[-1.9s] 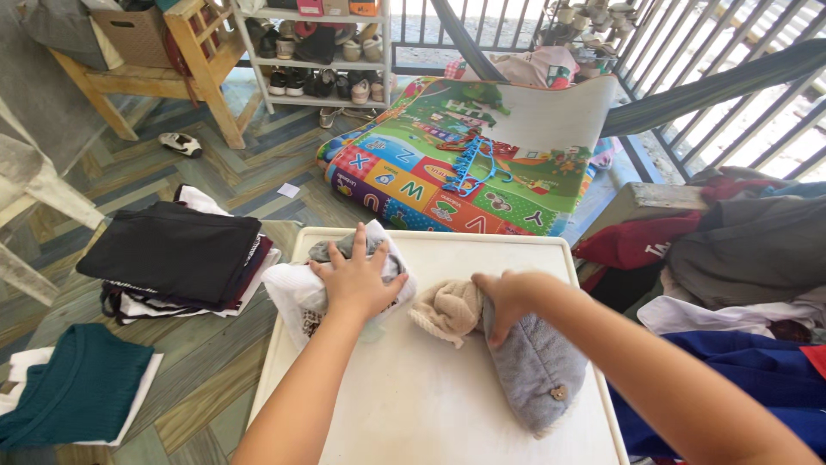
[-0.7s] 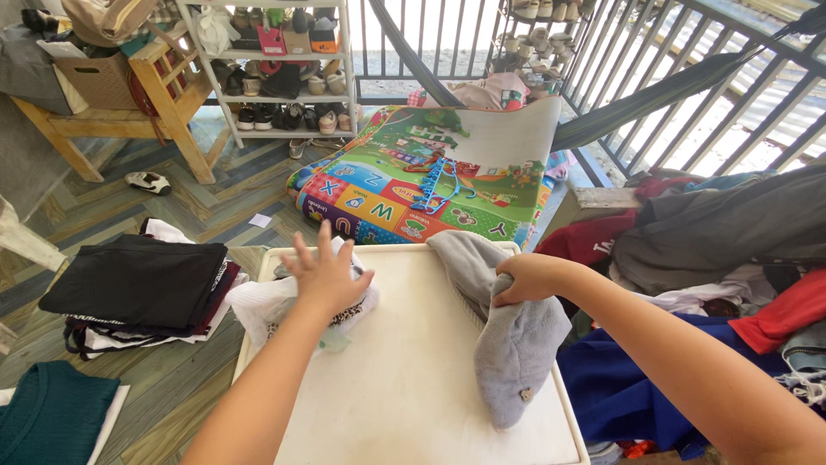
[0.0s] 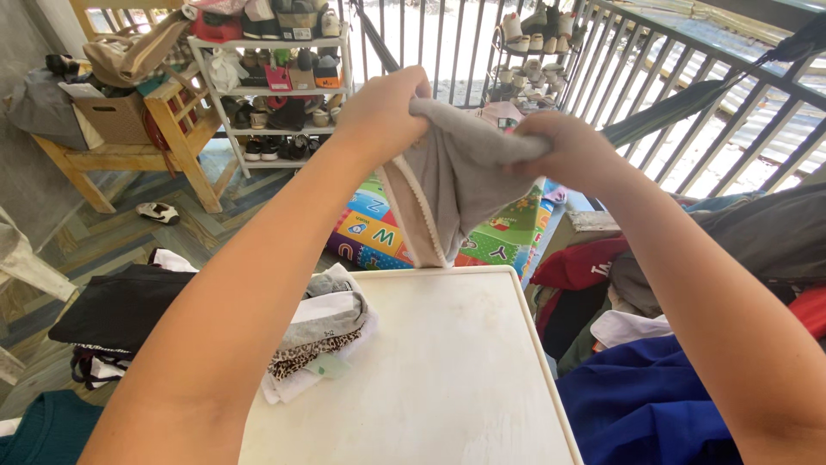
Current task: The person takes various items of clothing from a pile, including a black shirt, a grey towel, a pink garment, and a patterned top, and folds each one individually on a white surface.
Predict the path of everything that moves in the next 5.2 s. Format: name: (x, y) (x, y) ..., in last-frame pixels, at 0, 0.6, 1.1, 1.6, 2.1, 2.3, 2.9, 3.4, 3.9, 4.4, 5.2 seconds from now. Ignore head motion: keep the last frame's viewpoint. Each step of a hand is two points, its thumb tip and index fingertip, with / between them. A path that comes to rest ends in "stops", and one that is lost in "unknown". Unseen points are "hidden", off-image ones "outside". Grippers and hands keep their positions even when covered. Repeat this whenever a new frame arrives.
grey towel with cream trim: (458, 174) (469, 165) (480, 112) (471, 139) (467, 337) (469, 364) (464, 355) (458, 373) (461, 358) (467, 376) (458, 358)
left hand: (423, 120)/(419, 100) (416, 116)/(418, 107) (406, 26)/(414, 43) (404, 71)/(403, 61) (402, 415)/(413, 389) (419, 460)/(425, 445) (421, 447)/(422, 447) (438, 241)/(440, 230) (449, 232)/(424, 230) (416, 218)/(406, 225) (426, 249)/(409, 218)
right hand: (510, 181)/(506, 135) (531, 121)/(537, 103) (560, 25)/(575, 17) (543, 86)/(558, 73) (585, 415)/(553, 393) (534, 394)/(526, 398) (499, 326)/(506, 310) (452, 290)/(451, 264) (453, 286)/(451, 262) (453, 292)/(446, 271) (454, 287)/(454, 263)

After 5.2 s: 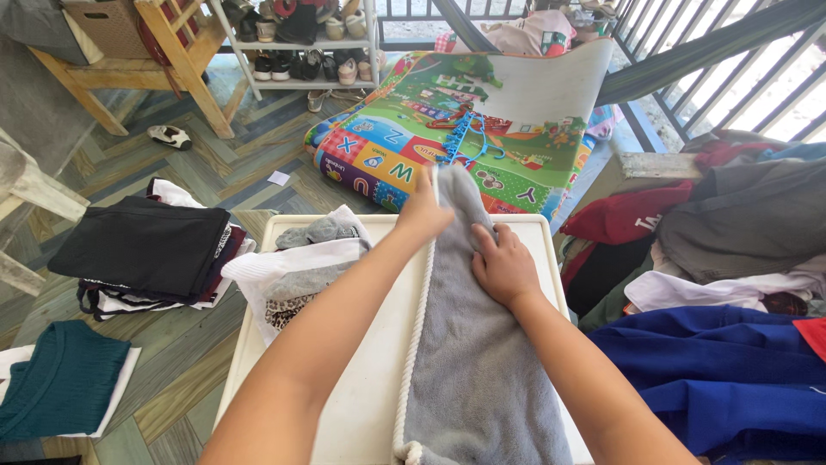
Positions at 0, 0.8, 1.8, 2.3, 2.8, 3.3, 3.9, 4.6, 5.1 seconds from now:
grey towel with cream trim: (475, 336) (489, 341) (484, 278) (475, 284) (482, 284) (484, 304) (484, 280) (485, 271) (485, 271)
stack of white, grey and leopard-print socks: (297, 271) (297, 271) (297, 271) (297, 271) (297, 271) (297, 271) (297, 271) (305, 286) (307, 276)
left hand: (446, 209)/(428, 169) (414, 305)/(440, 296) (424, 299)/(413, 287) (412, 322)/(417, 289) (417, 324)/(415, 305) (414, 291)/(412, 273) (464, 280)/(452, 240) (295, 277)/(227, 278) (307, 257)/(272, 253)
right hand: (477, 257)/(478, 229) (517, 271)/(479, 260) (539, 288)/(551, 273) (526, 364)/(528, 284) (566, 333)/(555, 315) (566, 290)/(543, 268) (462, 266)/(456, 233) (346, 246)/(371, 232) (359, 250)/(369, 234)

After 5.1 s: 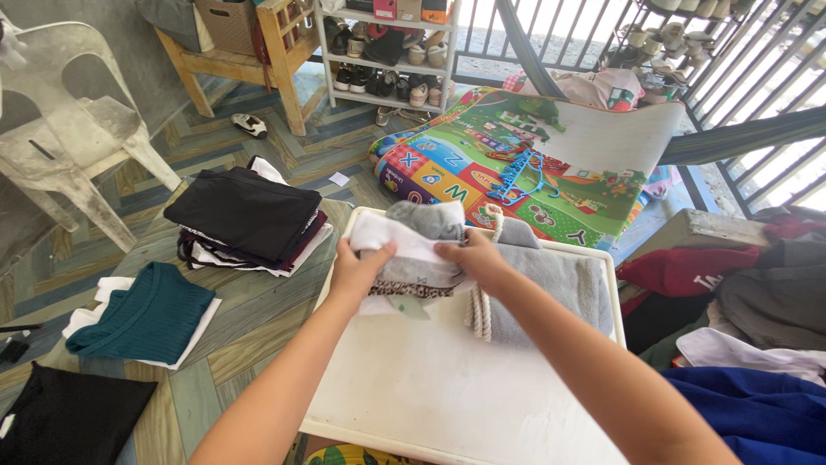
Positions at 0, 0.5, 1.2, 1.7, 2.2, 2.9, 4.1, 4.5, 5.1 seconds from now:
grey towel with cream trim: (549, 284) (549, 284) (478, 308) (409, 293) (375, 240) (391, 284) hidden hidden hidden
stack of white, grey and leopard-print socks: (408, 256) (565, 282) (468, 255) (370, 242) (351, 168) (369, 242) hidden hidden hidden
left hand: (394, 245)/(357, 239) (545, 266)/(486, 242) (449, 249)/(412, 239) (352, 231)/(322, 230) (326, 150)/(285, 151) (351, 239)/(301, 250) outside outside outside
right hand: (437, 246)/(443, 236) (592, 273)/(583, 270) (503, 256)/(495, 250) (399, 235)/(401, 227) (411, 160)/(386, 166) (421, 225)/(430, 223) outside outside unknown

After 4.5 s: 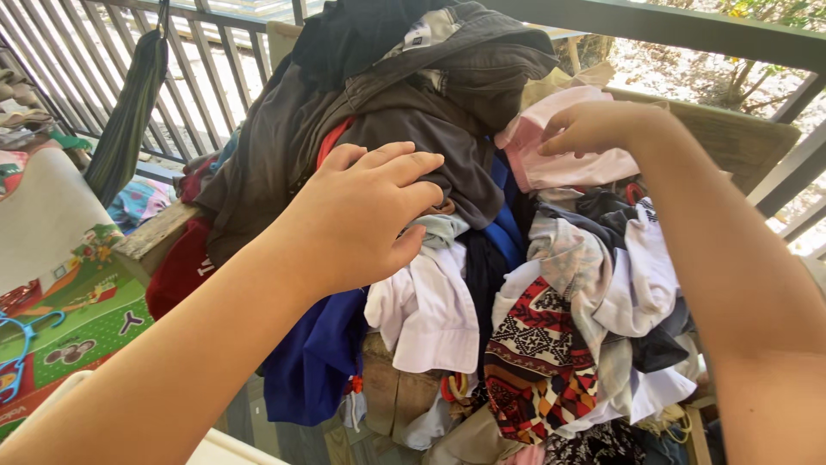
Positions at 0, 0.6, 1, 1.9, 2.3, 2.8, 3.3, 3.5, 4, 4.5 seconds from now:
pink shorts: (568, 145) (547, 118) outside outside outside outside outside outside outside outside
left hand: (416, 232)/(429, 204) (384, 249)/(381, 210) (114, 319)/(130, 263) outside outside outside outside outside outside outside
right hand: (546, 153)/(545, 149) (573, 55)/(560, 70) (107, 188)/(81, 201) outside outside outside outside outside outside outside

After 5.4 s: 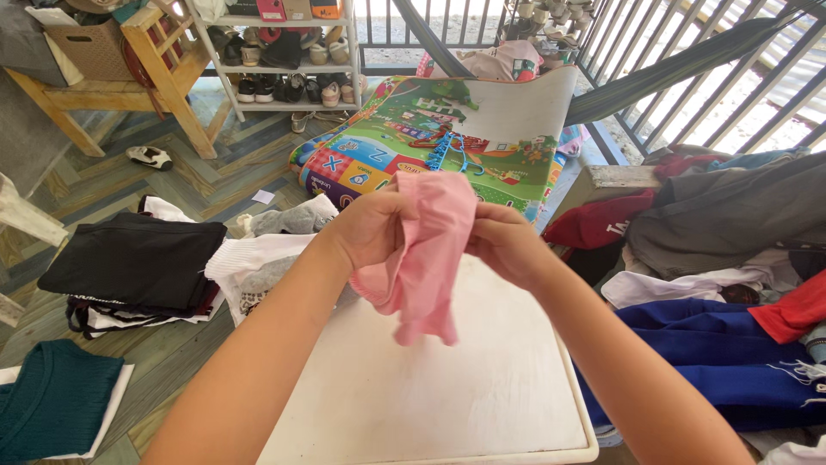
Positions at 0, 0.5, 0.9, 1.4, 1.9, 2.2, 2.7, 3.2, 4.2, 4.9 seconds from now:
pink shorts: (423, 256) (435, 268) (444, 227) (441, 239) (447, 185) (503, 199) (499, 209) (496, 207) (466, 255) (430, 245)
left hand: (416, 208)/(441, 187) (393, 190)/(416, 192) (376, 183)/(388, 180) (441, 145)/(455, 135) (409, 126)/(403, 128) (434, 160)/(426, 133) (432, 158)/(416, 145) (415, 141)/(409, 130) (393, 178)/(400, 176) (442, 198)/(446, 162)
right hand: (466, 217)/(450, 216) (467, 222)/(440, 216) (544, 175)/(536, 168) (549, 161)/(540, 149) (526, 193)/(523, 173) (568, 148)/(567, 132) (591, 142)/(598, 125) (592, 134)/(589, 121) (577, 143)/(570, 138) (470, 214)/(462, 161)

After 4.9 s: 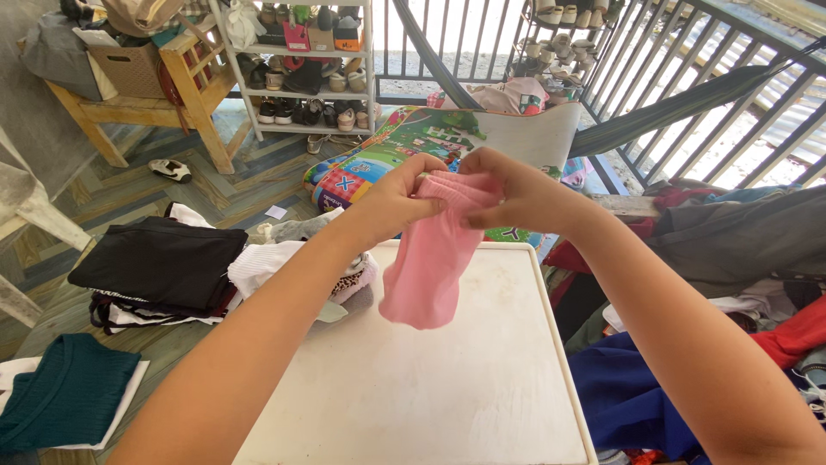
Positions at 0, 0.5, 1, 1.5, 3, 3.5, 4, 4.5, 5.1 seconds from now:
pink shorts: (432, 248) (446, 263) (450, 268) (449, 312) (464, 240) (455, 237) (437, 211) (437, 295) (440, 292)
left hand: (444, 206)/(449, 175) (421, 238)/(429, 218) (418, 260)/(423, 247) (411, 314)/(412, 315) (437, 206)/(446, 205) (422, 194)/(434, 206) (403, 209)/(407, 206) (414, 324)/(408, 306) (426, 298)/(436, 277)
right hand: (469, 221)/(463, 175) (456, 210)/(441, 187) (483, 203)/(472, 191) (483, 369)/(457, 360) (501, 197)/(489, 206) (492, 205)/(473, 212) (481, 218)/(475, 216) (468, 314)/(471, 309) (463, 303)/(448, 280)

